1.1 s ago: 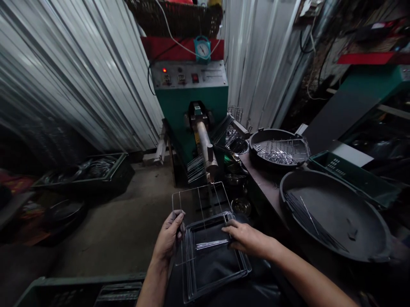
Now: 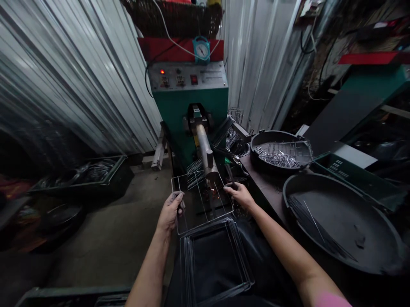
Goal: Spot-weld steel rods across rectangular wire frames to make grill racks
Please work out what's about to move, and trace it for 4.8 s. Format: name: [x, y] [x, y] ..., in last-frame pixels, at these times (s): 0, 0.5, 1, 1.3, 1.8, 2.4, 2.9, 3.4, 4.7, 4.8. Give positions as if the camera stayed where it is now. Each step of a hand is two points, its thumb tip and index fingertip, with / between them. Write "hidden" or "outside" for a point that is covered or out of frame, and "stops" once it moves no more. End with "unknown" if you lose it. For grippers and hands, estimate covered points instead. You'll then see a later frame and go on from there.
rectangular wire frame: [202, 201] [195, 182] [193, 177] [204, 190] hidden hidden hidden hidden hidden hidden
bundle of thin steel rods: [231, 180] [229, 180] [226, 180] [225, 180] [250, 213] [252, 223] [254, 239] [268, 236] [215, 283] [215, 281]
left hand: [184, 194]/[183, 195] [180, 177]/[179, 179] [179, 172]/[177, 174] [187, 186]/[188, 188] [187, 213]/[185, 213] [195, 239]/[193, 229] unknown
right hand: [224, 187]/[225, 188] [210, 177]/[211, 177] [208, 170]/[211, 174] [221, 183]/[222, 186] [246, 207]/[247, 208] [247, 219]/[247, 220] [248, 230]/[248, 234] [259, 237]/[257, 233] [224, 285]/[210, 261] [224, 283]/[211, 260]

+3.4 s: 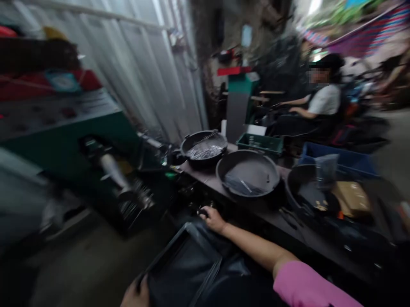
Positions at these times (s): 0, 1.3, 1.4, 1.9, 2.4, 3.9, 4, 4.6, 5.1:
rectangular wire frame: hidden [172, 232] [174, 231] [172, 218] [173, 212] [145, 187] [143, 186] [150, 184] [144, 188]
bundle of thin steel rods: [206, 211] [167, 281] [167, 280] [162, 264] [162, 254] [156, 194] [155, 191] [183, 190] [201, 204]
left hand: [143, 277]/[144, 277] [134, 230]/[138, 230] [142, 232]/[141, 230] [147, 225]/[143, 221] [147, 217]/[145, 216] [126, 191]/[126, 196] [125, 190]/[126, 194] [127, 189]/[129, 192] [123, 192]/[124, 195]
right hand: [200, 217]/[198, 215] [176, 275]/[158, 268] [177, 273]/[158, 266] [172, 260]/[155, 253] [168, 254]/[154, 247] [157, 198]/[159, 197] [155, 195]/[157, 194] [179, 193]/[182, 189] [198, 201]/[198, 201]

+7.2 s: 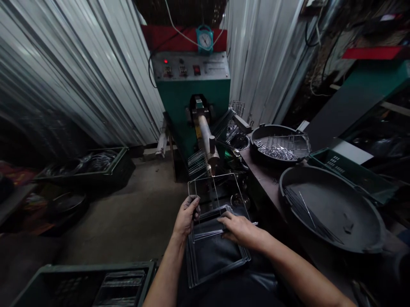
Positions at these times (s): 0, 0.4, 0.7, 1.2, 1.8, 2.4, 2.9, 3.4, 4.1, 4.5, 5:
rectangular wire frame: [219, 206] [218, 205] [212, 185] [206, 164] [215, 191] [220, 207] [215, 210] [199, 217] [202, 219] [203, 215] [204, 212]
bundle of thin steel rods: [218, 232] [217, 233] [220, 201] [225, 172] [256, 195] [264, 216] [263, 211] [250, 215] [223, 243] [223, 235] [224, 230]
left hand: [200, 199]/[198, 200] [199, 198]/[198, 199] [197, 178]/[195, 179] [193, 159]/[190, 161] [198, 182]/[195, 183] [201, 199]/[198, 201] [198, 203]/[196, 203] [181, 211]/[179, 210] [183, 211]/[182, 211] [184, 207]/[183, 208] [187, 204]/[185, 204]
right hand: [224, 237]/[215, 221] [224, 235]/[214, 219] [228, 204]/[224, 198] [224, 173]/[224, 173] [249, 194]/[252, 193] [263, 208]/[261, 207] [261, 204]/[260, 203] [245, 214]/[243, 209] [233, 243]/[220, 227] [231, 239]/[220, 225] [232, 233]/[221, 221]

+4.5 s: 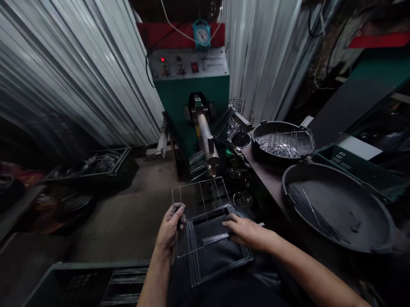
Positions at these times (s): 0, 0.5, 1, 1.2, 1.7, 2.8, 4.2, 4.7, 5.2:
rectangular wire frame: [204, 215] [205, 212] [202, 193] [201, 181] [197, 168] [208, 185] hidden hidden hidden
bundle of thin steel rods: [224, 235] [225, 230] [243, 182] [227, 167] hidden [227, 173] hidden hidden [262, 217]
left hand: [185, 207]/[184, 208] [187, 204]/[186, 204] [184, 187]/[183, 188] [185, 175]/[183, 177] [182, 162]/[180, 164] [192, 181]/[192, 180] [208, 219]/[208, 208] [214, 219]/[215, 210] [209, 226]/[202, 211]
right hand: [233, 239]/[221, 225] [233, 233]/[222, 221] [230, 187]/[230, 180] [220, 172]/[220, 172] [210, 162]/[211, 164] [224, 178]/[224, 176] unknown

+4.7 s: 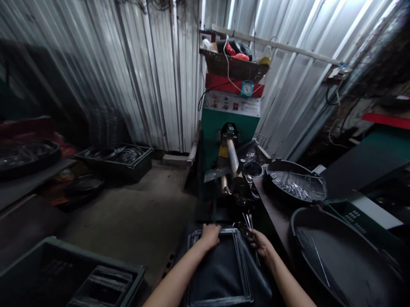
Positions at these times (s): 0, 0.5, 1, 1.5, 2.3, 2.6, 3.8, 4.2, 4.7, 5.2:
rectangular wire frame: hidden hidden hidden hidden [238, 239] [243, 236] [249, 231] [249, 225] stops
bundle of thin steel rods: hidden [267, 252] [269, 254] [265, 248] [222, 281] [223, 274] [227, 260] [228, 252] stops
left hand: [217, 240]/[220, 231] [213, 245]/[210, 227] [200, 243]/[199, 237] [201, 240]/[201, 240] [219, 205]/[214, 211] [224, 202]/[222, 206] [232, 224]/[228, 213] [232, 218]/[228, 209] [233, 216]/[229, 210] [234, 215]/[231, 214]

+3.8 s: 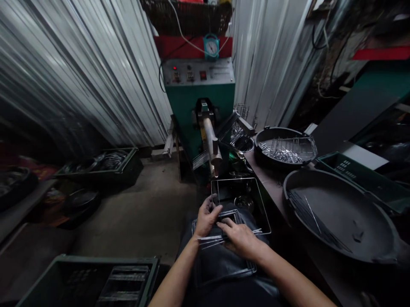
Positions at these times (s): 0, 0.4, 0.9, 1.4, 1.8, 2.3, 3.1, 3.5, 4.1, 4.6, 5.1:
rectangular wire frame: [240, 207] [239, 202] [241, 201] [240, 202] [232, 189] [224, 162] [225, 160] [219, 165] [213, 202] [210, 202] [216, 209]
bundle of thin steel rods: [221, 238] [221, 232] [220, 231] [220, 231] [222, 216] [227, 173] [257, 203] [264, 205] [263, 208] [252, 205] [214, 244]
left hand: [221, 206]/[216, 195] [220, 199]/[216, 191] [221, 198]/[218, 192] [221, 197]/[219, 196] [217, 188]/[216, 192] [212, 159]/[209, 163] [213, 156]/[211, 157] [206, 162]/[203, 164] [197, 199]/[195, 198] [195, 198]/[194, 198] [199, 204]/[199, 204]
right hand: [226, 242]/[216, 223] [224, 234]/[215, 218] [223, 235]/[216, 219] [224, 235]/[216, 218] [225, 222]/[219, 206] [228, 176]/[227, 176] [253, 203]/[253, 204] [262, 200]/[261, 198] [261, 201]/[260, 200] [247, 210]/[244, 203] [224, 245]/[213, 219]

